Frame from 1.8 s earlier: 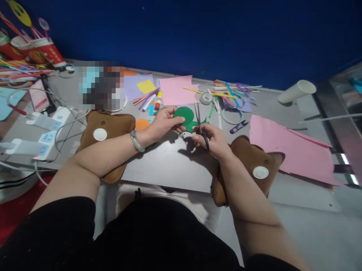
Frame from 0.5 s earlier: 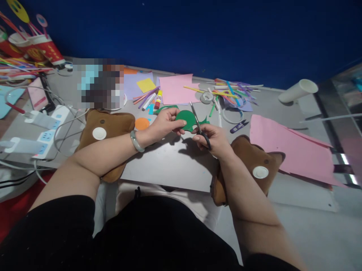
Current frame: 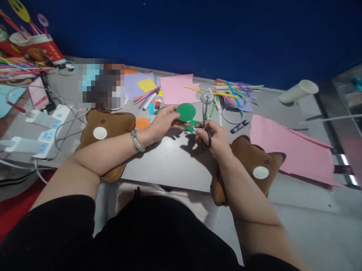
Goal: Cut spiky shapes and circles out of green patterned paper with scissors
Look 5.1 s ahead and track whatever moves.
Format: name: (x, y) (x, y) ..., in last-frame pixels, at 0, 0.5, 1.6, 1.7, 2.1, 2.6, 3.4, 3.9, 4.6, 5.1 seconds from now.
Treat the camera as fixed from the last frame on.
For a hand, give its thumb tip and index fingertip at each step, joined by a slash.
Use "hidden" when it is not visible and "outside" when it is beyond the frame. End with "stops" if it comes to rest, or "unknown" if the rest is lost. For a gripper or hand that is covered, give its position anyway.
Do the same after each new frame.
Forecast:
black-handled scissors: (205, 125) (217, 116) (224, 114) (224, 115) (221, 114) (219, 115) (217, 114) stops
spiky green patterned paper sheet: (191, 126) (181, 122) stops
green paper circle: (186, 113) (157, 100) (140, 146) (141, 146) (167, 152) stops
left hand: (182, 114)/(185, 111) (160, 98)/(157, 101) (139, 142)/(142, 136) (140, 140)/(140, 136) (158, 140)/(157, 128) (139, 140)/(141, 131) (167, 150)/(167, 143) (143, 138)/(147, 128) (150, 131)/(153, 125) (150, 121)/(150, 115)
right hand: (192, 129)/(196, 128) (203, 116)/(207, 123) (211, 112)/(217, 116) (211, 111)/(216, 116) (208, 111)/(213, 116) (207, 112)/(211, 116) (203, 112)/(209, 117) (203, 113)/(209, 117) stops

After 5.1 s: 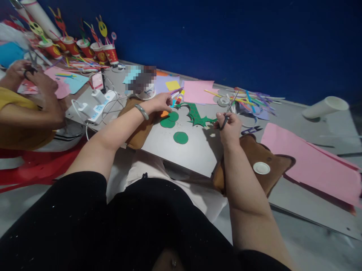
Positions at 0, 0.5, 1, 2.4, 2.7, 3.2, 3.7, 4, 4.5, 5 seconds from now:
black-handled scissors: (228, 114) (227, 114) (227, 114) (227, 114) (233, 114) (238, 115) (236, 112) (233, 113) (259, 116) (249, 112)
spiky green patterned paper sheet: (196, 117) (196, 117) (196, 117) (196, 117) (196, 117) (205, 118) (217, 103) (212, 114) (232, 100) (218, 101)
green paper circle: (180, 138) (183, 137) (184, 137) (173, 118) hidden hidden hidden hidden hidden hidden
left hand: (171, 112)/(171, 108) (181, 142)/(183, 131) (179, 141)/(180, 132) (171, 123)/(175, 114) (183, 126)/(186, 120) (191, 115)/(196, 116) (198, 106)/(210, 103) (200, 116)/(214, 112) (190, 116)/(192, 112) (213, 108)/(210, 109)
right hand: (215, 111)/(221, 117) (215, 111)/(221, 116) (214, 111)/(220, 117) (214, 111)/(220, 117) (222, 110)/(226, 115) (225, 111)/(232, 114) (222, 110)/(226, 113) (215, 114)/(225, 115) (244, 108)/(252, 115) (229, 111)/(238, 114)

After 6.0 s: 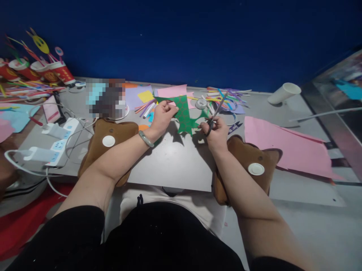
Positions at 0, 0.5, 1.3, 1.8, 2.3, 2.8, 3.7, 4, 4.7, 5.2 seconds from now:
black-handled scissors: (213, 118) (209, 120) (223, 116) (220, 116) (204, 123) (207, 120) (209, 121) (200, 126) (193, 130) (192, 134)
spiky green patterned paper sheet: (183, 114) (190, 123) (201, 120) (192, 129) (190, 124) (192, 126) (193, 129) (189, 125) stops
left hand: (178, 107)/(172, 104) (190, 116)/(188, 112) (184, 118)/(179, 121) (178, 111)/(174, 109) (178, 113)/(173, 112) (198, 119)/(189, 123) (192, 114)/(187, 120) (184, 112)/(188, 113) (184, 123)/(182, 129) (187, 117)/(183, 120)
right hand: (199, 124)/(206, 119) (193, 126)/(202, 120) (206, 119)/(215, 116) (203, 118)/(217, 113) (187, 131)/(198, 123) (191, 127)/(200, 121) (191, 127)/(201, 121) (188, 132)/(194, 128) (186, 139)/(190, 136) (183, 143)/(189, 139)

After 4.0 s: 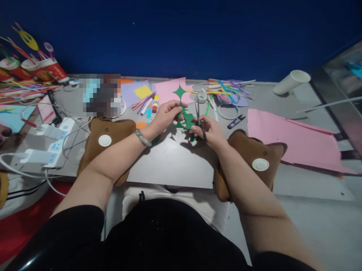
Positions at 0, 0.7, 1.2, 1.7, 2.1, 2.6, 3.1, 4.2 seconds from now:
black-handled scissors: (200, 121) (193, 126) (192, 130) (193, 131) (200, 123) (195, 124) stops
spiky green patterned paper sheet: (188, 120) (189, 119) (189, 120) (190, 121) (189, 121) (190, 113) stops
left hand: (183, 107)/(187, 108) (183, 119)/(182, 126) (186, 112)/(182, 115) (183, 116)/(180, 117) (179, 104)/(175, 108) (189, 113)/(183, 114) (191, 116)/(184, 117) (193, 117)/(185, 118)
right hand: (187, 128)/(194, 123) (185, 136)/(190, 132) (183, 139)/(189, 135) (184, 139)/(191, 135) (188, 126)/(197, 126) (184, 131)/(191, 129) (186, 130)/(193, 130) (187, 129)/(192, 129)

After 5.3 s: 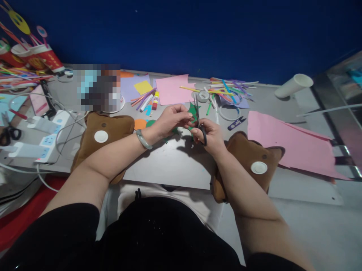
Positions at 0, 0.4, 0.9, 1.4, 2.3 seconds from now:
left hand: (195, 114)/(184, 114) (192, 114)/(182, 113) (194, 112)/(184, 113) (190, 115)/(184, 116) (182, 98)/(177, 98)

